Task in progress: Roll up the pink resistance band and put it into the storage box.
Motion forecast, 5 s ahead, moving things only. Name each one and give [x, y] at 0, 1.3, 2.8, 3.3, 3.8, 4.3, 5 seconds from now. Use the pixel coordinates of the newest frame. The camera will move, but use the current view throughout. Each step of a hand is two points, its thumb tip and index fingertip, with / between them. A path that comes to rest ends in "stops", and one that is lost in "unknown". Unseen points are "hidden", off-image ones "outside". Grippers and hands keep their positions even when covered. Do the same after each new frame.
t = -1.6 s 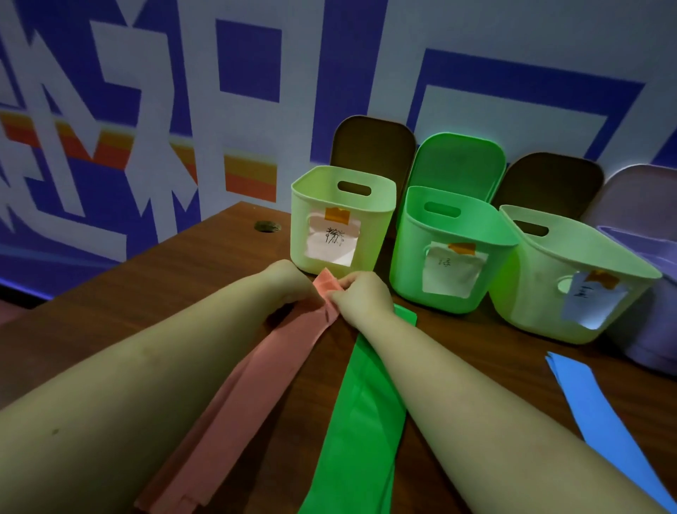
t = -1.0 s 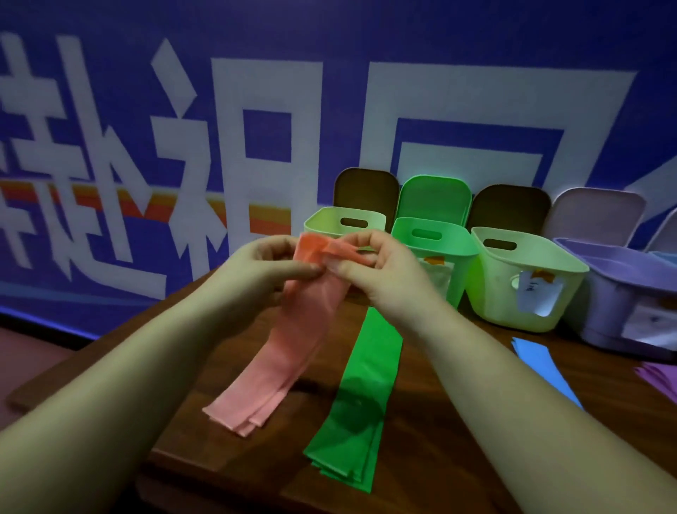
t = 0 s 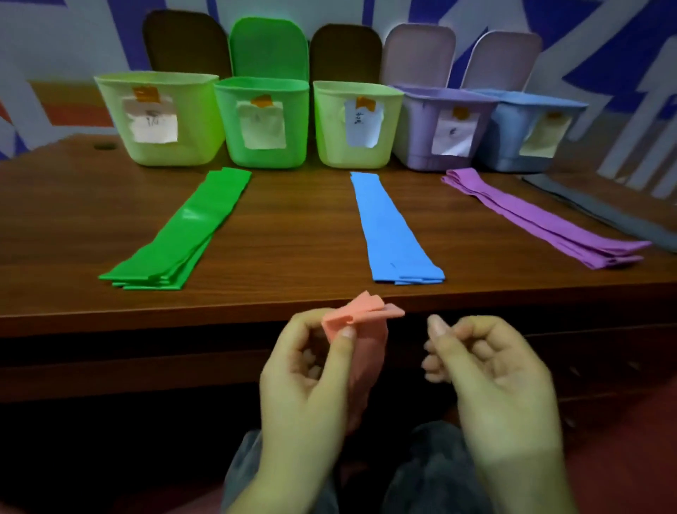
stack of pink resistance bands: [365, 355] [370, 387] [352, 409] [347, 423] [362, 410] [352, 419] [359, 411]
left hand: [354, 328]/[357, 313] [379, 360]/[378, 356] [374, 345]/[374, 346] [368, 367]/[379, 370] [360, 367]/[364, 373] [358, 363]/[368, 364] [372, 390]/[361, 338]
right hand: [419, 325]/[437, 334] [386, 354]/[378, 330] [370, 347]/[356, 327] [377, 367]/[348, 354] [394, 357]/[374, 341] [363, 361]/[352, 356] [366, 358]/[368, 358]

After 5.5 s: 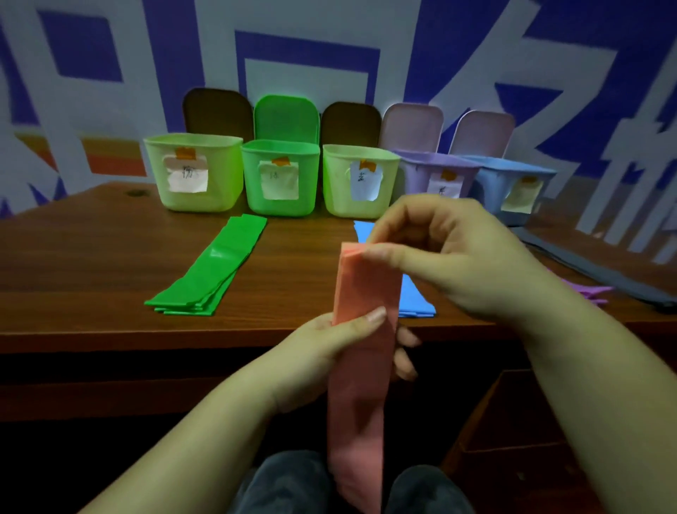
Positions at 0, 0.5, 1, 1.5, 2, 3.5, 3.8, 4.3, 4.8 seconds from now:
stack of pink resistance bands: [362, 376] [365, 328] [341, 301] [315, 293] stops
left hand: [403, 325]/[421, 347] [410, 382]/[421, 375] [369, 379]/[387, 392] [333, 334]/[357, 359] [324, 326]/[354, 349] [307, 199]/[305, 212] [308, 214]/[302, 217] [307, 220]/[302, 215] [305, 226]/[304, 214]
right hand: [363, 255]/[369, 248] [368, 141]/[374, 143] [346, 102]/[351, 105] [323, 145]/[330, 145] [317, 177]/[322, 177] [304, 206]/[308, 203] [308, 214]/[307, 214] [315, 219]/[313, 218] [313, 221]/[308, 220]

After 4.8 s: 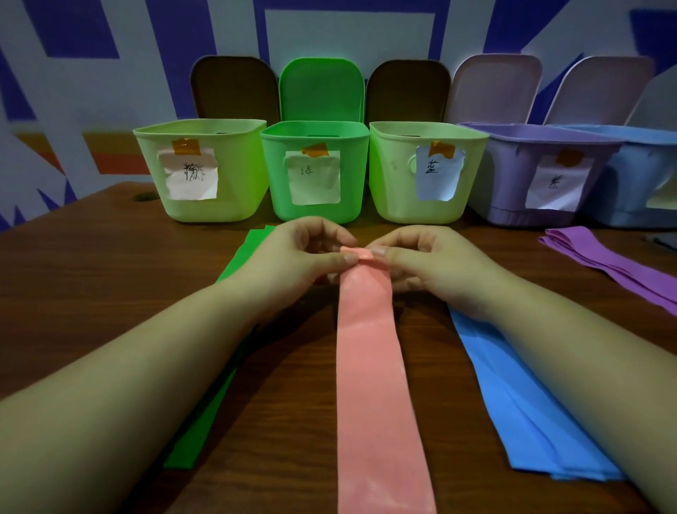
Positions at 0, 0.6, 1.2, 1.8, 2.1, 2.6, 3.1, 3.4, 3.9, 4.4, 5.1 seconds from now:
stack of pink resistance bands: [374, 382] [373, 383] [372, 385] [373, 387] [373, 388] [375, 391] [376, 395] [377, 401] [378, 398] [374, 392] [380, 389]
left hand: [357, 262]/[356, 245] [352, 267]/[363, 253] [350, 267]/[363, 255] [358, 256]/[364, 252] [359, 265]/[362, 256] [358, 277]/[366, 263] [358, 284]/[368, 269] [364, 265]/[367, 276] [365, 291]/[367, 282] [360, 253]/[359, 272] [359, 245]/[362, 257]
right hand: [369, 253]/[361, 253] [370, 265]/[361, 256] [369, 263]/[362, 259] [369, 271]/[362, 255] [369, 267]/[362, 255] [370, 272]/[361, 266] [371, 275]/[375, 290] [373, 298]/[373, 300] [363, 276]/[379, 295] [366, 269]/[363, 266] [366, 248]/[366, 270]

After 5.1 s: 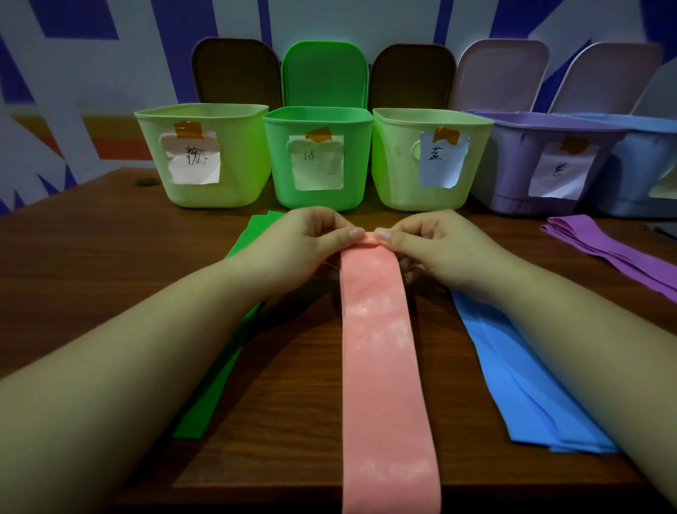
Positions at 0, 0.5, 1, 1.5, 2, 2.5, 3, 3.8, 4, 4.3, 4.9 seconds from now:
stack of pink resistance bands: [382, 369] [375, 370] [375, 370] [375, 370] [378, 369] [381, 372] [380, 374] [378, 384] [377, 387] stops
left hand: [362, 228]/[365, 240] [363, 223]/[358, 243] [367, 226]/[364, 238] [359, 234]/[362, 243] [368, 241]/[367, 231] [369, 250]/[365, 241] [370, 253]/[371, 249] [368, 272]/[370, 263] [368, 281]/[367, 270] [370, 279]/[367, 273] [351, 255]/[358, 251]
right hand: [369, 232]/[369, 254] [368, 231]/[367, 244] [368, 230]/[369, 248] [368, 239]/[362, 239] [372, 238]/[369, 237] [367, 254]/[365, 248] [371, 246]/[367, 254] [370, 268]/[373, 276] [372, 279]/[368, 279] [365, 281]/[363, 281] [359, 254]/[361, 250]

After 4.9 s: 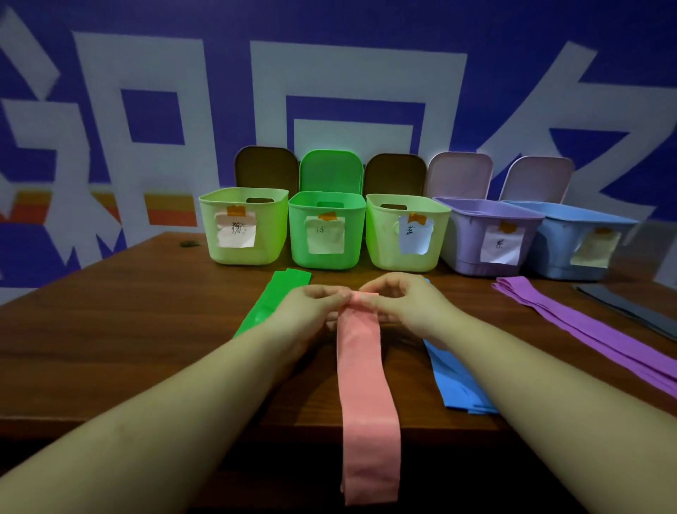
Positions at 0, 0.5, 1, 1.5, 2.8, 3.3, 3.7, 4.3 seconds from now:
stack of pink resistance bands: [365, 390] [367, 381] [373, 382] [375, 387] [419, 376] [423, 399] [399, 429] [398, 440]
left hand: [350, 297]/[355, 296] [358, 280]/[368, 284] [372, 316]/[378, 283] [367, 324]/[377, 304] [442, 365]/[453, 356] [428, 383]/[451, 378] [396, 350]/[446, 381] [411, 368]/[449, 418]
right hand: [355, 296]/[356, 294] [372, 286]/[363, 276] [380, 295]/[376, 297] [379, 336]/[380, 302] [384, 313]/[385, 297] [410, 314]/[409, 298] [403, 371]/[406, 349] [400, 377]/[389, 357]

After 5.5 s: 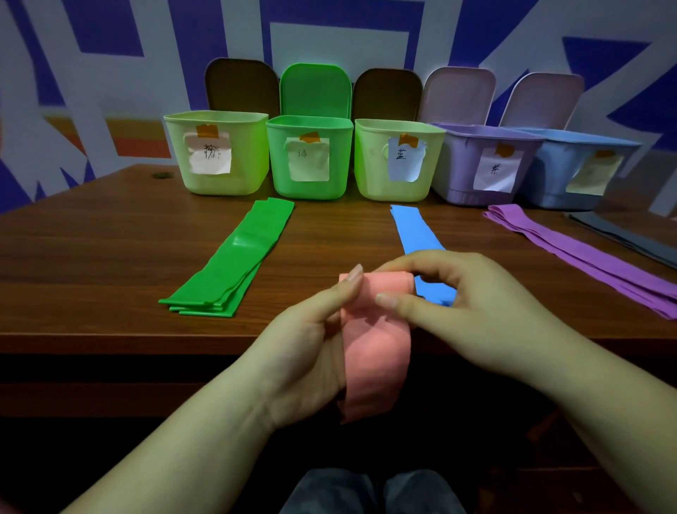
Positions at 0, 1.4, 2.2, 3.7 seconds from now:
stack of pink resistance bands: [376, 337] [384, 310] [368, 313] [363, 198]
left hand: [382, 267]/[416, 282] [378, 313]/[396, 306] [375, 289]/[405, 286] [403, 204]/[413, 196]
right hand: [372, 301]/[364, 283] [381, 276]/[369, 256] [379, 282]/[362, 252] [390, 121]/[354, 115]

